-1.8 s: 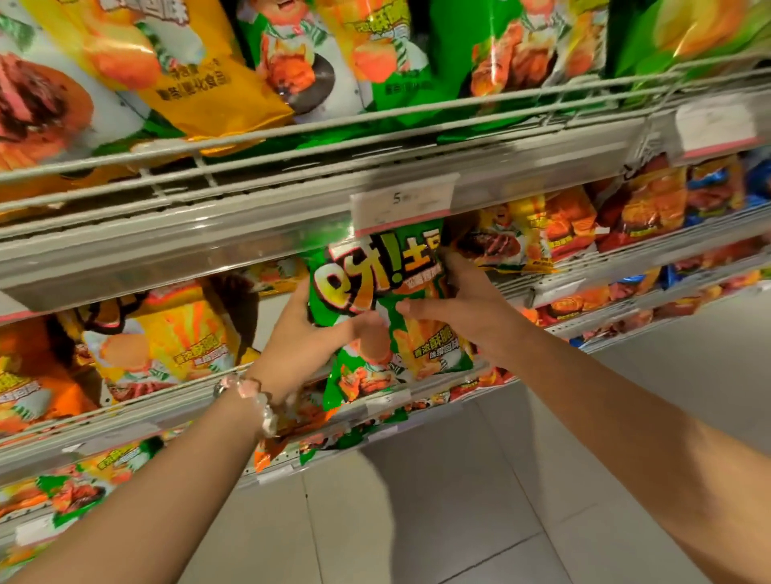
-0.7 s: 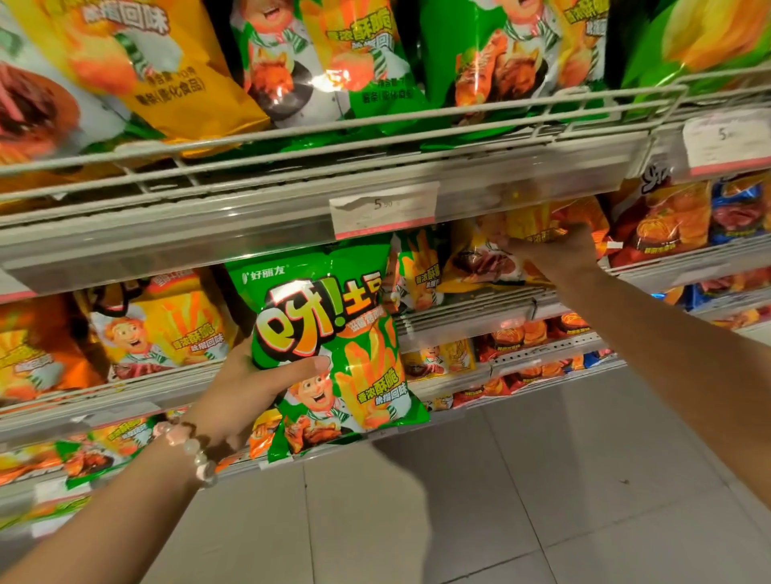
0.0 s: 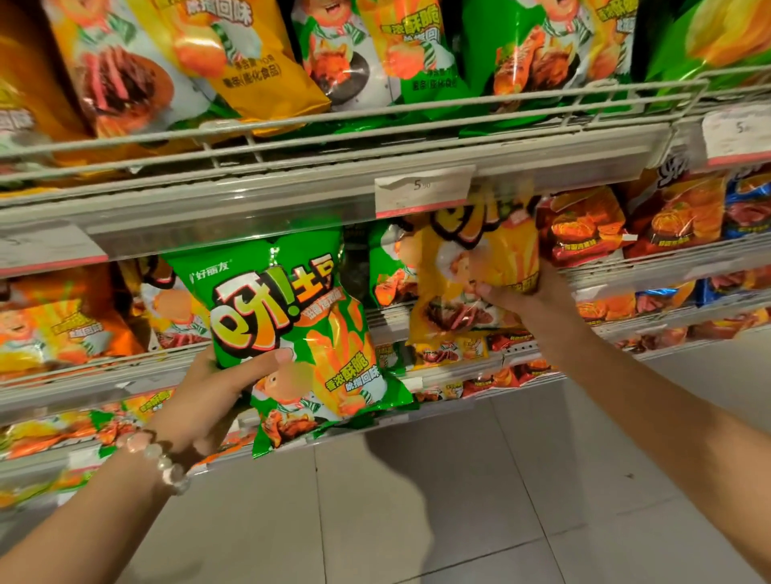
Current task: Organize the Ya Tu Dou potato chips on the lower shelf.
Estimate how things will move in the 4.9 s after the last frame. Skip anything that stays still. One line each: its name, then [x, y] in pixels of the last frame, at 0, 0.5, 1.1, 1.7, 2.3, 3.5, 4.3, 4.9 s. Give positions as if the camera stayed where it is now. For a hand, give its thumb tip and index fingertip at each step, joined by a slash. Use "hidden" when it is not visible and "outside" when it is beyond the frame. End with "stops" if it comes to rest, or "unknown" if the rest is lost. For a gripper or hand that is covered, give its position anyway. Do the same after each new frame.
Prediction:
green Ya Tu Dou chip bag: [295, 337] [195, 373] [169, 381] [257, 358] [432, 315] [513, 229] [508, 171] [502, 179]
yellow Ya Tu Dou chip bag: [473, 265] [344, 273] [307, 267] [313, 267] stops
left hand: [297, 364]/[290, 328] [187, 402]/[189, 387] [138, 420]/[155, 385] [233, 390]/[236, 356] [410, 354]/[398, 308] [335, 323]/[369, 261] [389, 336]/[370, 262] [389, 338]/[367, 258]
right hand: [477, 288]/[497, 257] [336, 286]/[381, 244] [297, 256]/[348, 232] [297, 286]/[320, 257] [439, 318]/[462, 282] [541, 196]/[555, 189] [519, 232]/[554, 189] [522, 233]/[564, 193]

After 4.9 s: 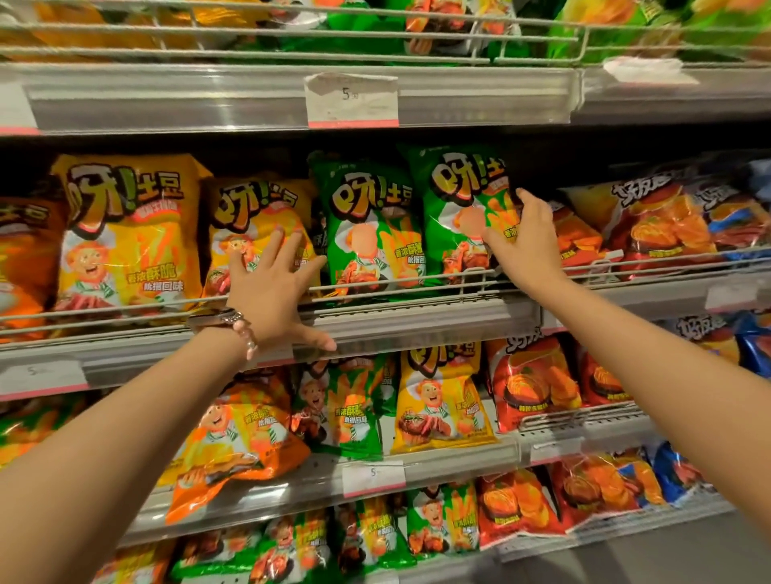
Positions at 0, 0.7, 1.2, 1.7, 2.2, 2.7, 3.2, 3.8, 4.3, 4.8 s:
yellow Ya Tu Dou chip bag: [441, 397] [441, 397] [437, 394] [437, 392] [412, 422] [360, 438] [269, 459] [237, 419] [258, 411] [258, 411]
orange Ya Tu Dou chip bag: [239, 436] [239, 436] [239, 436] [239, 436] [249, 420] [236, 429] [88, 491] [19, 539] [62, 496] [39, 517]
left hand: [341, 344]/[323, 252] [335, 343]/[311, 277] [334, 341]/[310, 277] [304, 399]/[292, 332] [243, 436]/[172, 423] [227, 442]/[196, 432] [55, 533]/[47, 506] outside [43, 539]/[53, 498] outside/[26, 508]
right hand: [484, 224]/[519, 188] [477, 332]/[477, 307] [423, 400]/[457, 369] [428, 391]/[464, 350] [401, 437]/[445, 383] [349, 466]/[384, 391] [247, 485]/[303, 397] [217, 419]/[272, 409] [119, 476]/[203, 408] [33, 547]/[137, 444]

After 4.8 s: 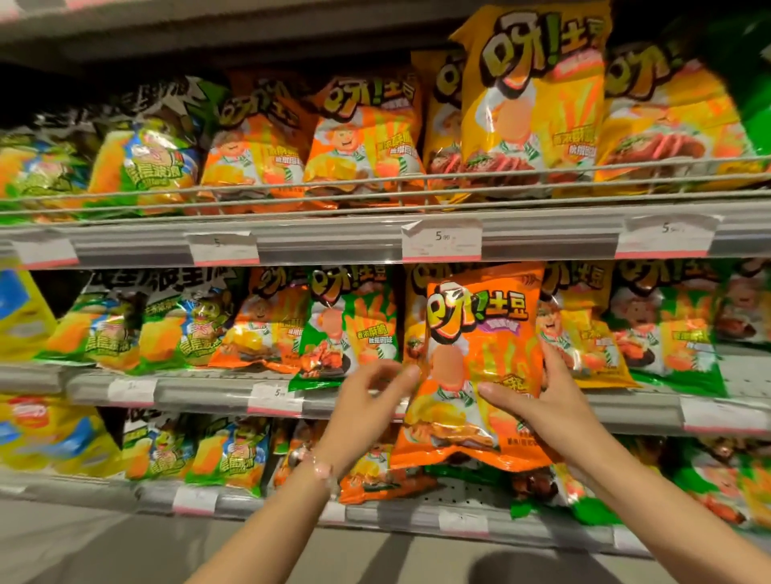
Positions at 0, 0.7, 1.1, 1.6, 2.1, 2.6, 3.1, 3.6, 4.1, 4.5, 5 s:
orange Ya Tu Dou chip bag: [476, 367] [506, 363] [490, 358] [389, 334] [355, 321] [363, 319] [354, 322] [345, 325] stops
green Ya Tu Dou chip bag: [347, 328] [354, 321] [338, 327] [238, 366] [227, 375] [250, 372] [358, 374] [524, 362] [768, 377] outside outside
left hand: [425, 370]/[411, 365] [379, 349]/[311, 295] [354, 362]/[293, 297] [245, 433]/[182, 342] [230, 446]/[167, 353] [255, 449]/[191, 348] [392, 459]/[297, 357] [476, 407]/[467, 363] [650, 431]/[630, 319] [672, 426]/[671, 312] [665, 422]/[672, 317]
right hand: [481, 392]/[514, 324] [511, 394]/[555, 315] [491, 383]/[544, 307] [384, 336]/[442, 293] [343, 323]/[404, 296] [355, 320]/[389, 310] [359, 382]/[419, 317] [550, 386]/[576, 325] outside outside outside

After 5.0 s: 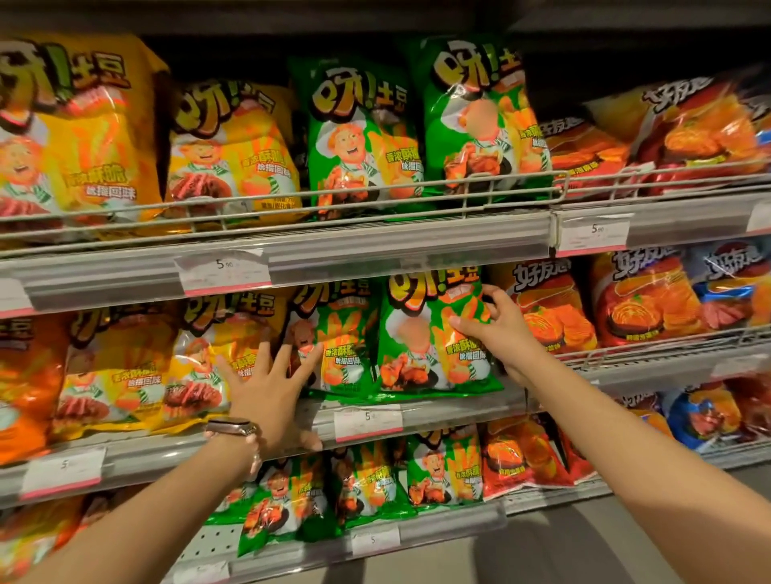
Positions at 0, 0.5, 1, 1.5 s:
left hand: [328, 437]/[315, 337] [327, 439]/[314, 337] [329, 438]/[316, 337] [320, 386]/[302, 336]

